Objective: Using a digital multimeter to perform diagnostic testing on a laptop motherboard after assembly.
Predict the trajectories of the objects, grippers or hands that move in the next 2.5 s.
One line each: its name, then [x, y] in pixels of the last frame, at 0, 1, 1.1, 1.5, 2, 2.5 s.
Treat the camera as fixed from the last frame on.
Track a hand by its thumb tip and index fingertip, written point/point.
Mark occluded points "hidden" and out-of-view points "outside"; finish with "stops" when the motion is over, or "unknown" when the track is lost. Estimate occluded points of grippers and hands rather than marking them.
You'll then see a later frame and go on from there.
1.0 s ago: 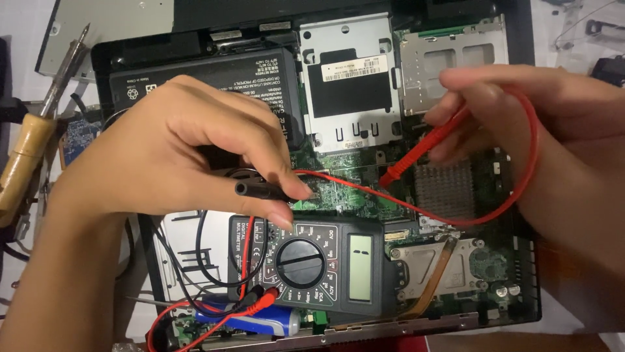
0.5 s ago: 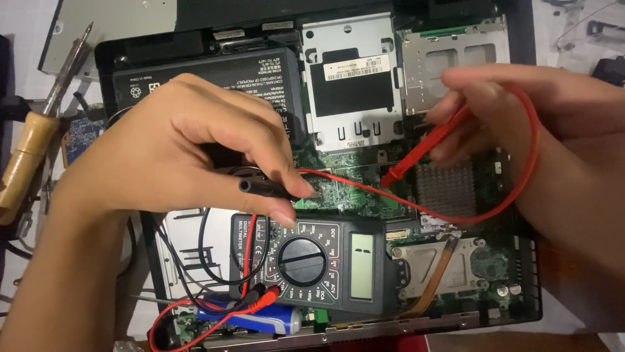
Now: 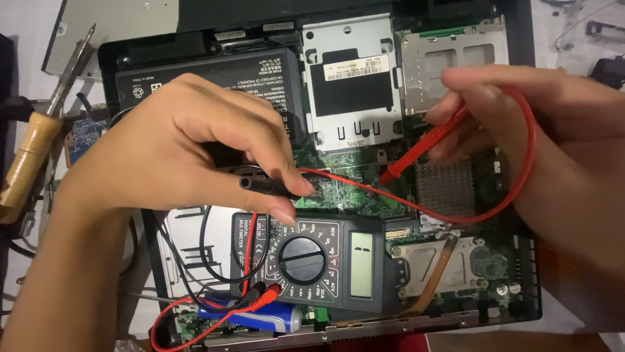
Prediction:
right hand: [476, 88]/[442, 81] [486, 94]/[455, 76] [487, 95]/[454, 81] [492, 106]/[456, 86] [491, 101]/[453, 86] [491, 118]/[453, 103]

